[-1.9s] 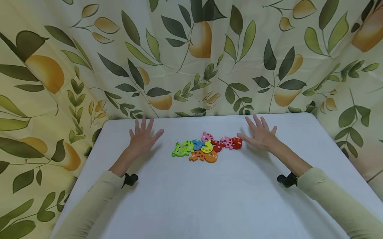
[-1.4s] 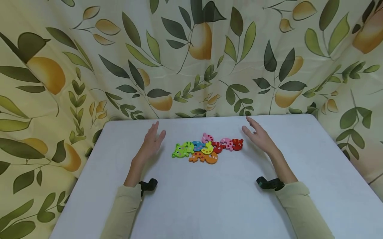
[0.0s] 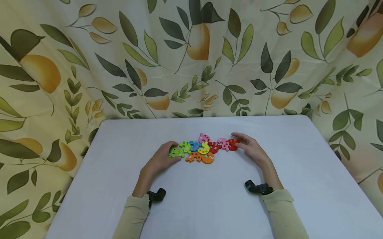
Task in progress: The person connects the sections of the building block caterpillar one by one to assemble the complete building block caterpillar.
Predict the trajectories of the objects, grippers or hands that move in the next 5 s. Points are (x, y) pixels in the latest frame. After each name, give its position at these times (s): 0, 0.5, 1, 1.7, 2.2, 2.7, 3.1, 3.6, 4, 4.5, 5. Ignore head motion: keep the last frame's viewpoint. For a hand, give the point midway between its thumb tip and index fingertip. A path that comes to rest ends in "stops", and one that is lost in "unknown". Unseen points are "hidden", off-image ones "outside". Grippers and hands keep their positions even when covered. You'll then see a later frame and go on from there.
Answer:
green caterpillar head block: (176, 152) (174, 157) (193, 165) (193, 166) (184, 159) (180, 158) (177, 158) stops
red caterpillar block: (233, 145) (233, 144) (233, 144) (226, 141) (197, 164) (196, 157) (186, 156) (187, 159) stops
left hand: (187, 151) (185, 159) (203, 168) (205, 169) (195, 161) (191, 159) stops
right hand: (240, 139) (238, 142) (237, 144) (230, 140) (202, 164) (201, 157) (192, 156) (191, 159) stops

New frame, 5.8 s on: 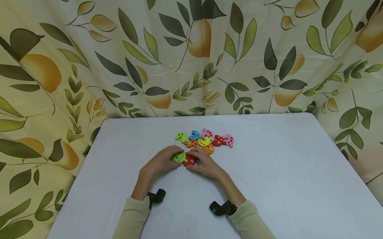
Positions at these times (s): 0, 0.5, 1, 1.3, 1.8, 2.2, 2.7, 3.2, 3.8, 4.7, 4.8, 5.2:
red caterpillar block: (189, 160) (189, 160) (190, 160) (184, 160) (180, 158) stops
orange spotted caterpillar block: (192, 144) (192, 144) (192, 144) (192, 144) (189, 146) (192, 152) (193, 154) (187, 157) stops
right hand: (193, 160) (193, 161) (193, 161) (197, 151) (198, 154) (200, 158) (199, 159) (190, 156) stops

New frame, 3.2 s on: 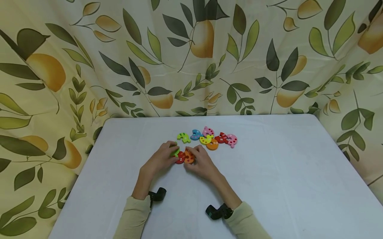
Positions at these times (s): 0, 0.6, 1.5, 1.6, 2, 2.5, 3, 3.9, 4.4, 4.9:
right hand: (192, 156) (194, 155) (193, 158) (193, 158) (193, 158) (193, 158) (202, 147) (211, 128) stops

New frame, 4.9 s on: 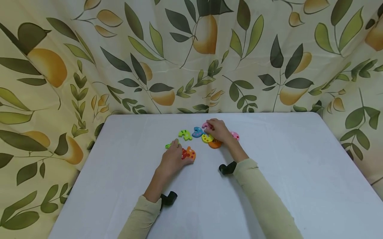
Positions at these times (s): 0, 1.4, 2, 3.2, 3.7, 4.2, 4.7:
pink spotted caterpillar block: (207, 126) (188, 147) stops
right hand: (212, 125) (191, 148) (193, 149) (194, 148) (194, 149) (196, 147) (199, 142)

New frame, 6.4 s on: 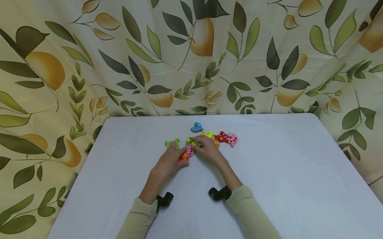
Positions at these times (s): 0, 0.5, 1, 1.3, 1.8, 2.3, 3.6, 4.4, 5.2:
green caterpillar head block: (172, 144) (173, 141) (173, 141) (173, 141) (173, 141) (173, 141) (162, 140) stops
pink spotted caterpillar block: (189, 151) (187, 152) (186, 151) (186, 151) (186, 151) (187, 152) (178, 145) stops
green striped caterpillar block: (191, 141) (192, 145) (192, 145) (192, 145) (191, 144) (192, 144) (182, 141) stops
blue caterpillar block: (196, 127) (196, 127) (196, 127) (196, 127) (196, 127) (196, 127) (195, 127) (196, 126) (191, 144)
left hand: (194, 155) (192, 156) (192, 155) (192, 155) (191, 151) (191, 152) (187, 149) stops
right hand: (197, 143) (197, 146) (197, 146) (198, 146) (202, 143) (204, 140) (202, 126) (202, 127) (196, 144)

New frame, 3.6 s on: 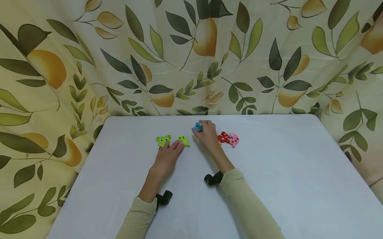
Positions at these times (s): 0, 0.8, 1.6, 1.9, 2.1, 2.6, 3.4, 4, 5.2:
blue caterpillar block: (197, 127) (198, 126) (193, 144) (191, 144) stops
right hand: (203, 127) (203, 127) (197, 144) (196, 144) (195, 145) (195, 145) (198, 150) (209, 167) (218, 136)

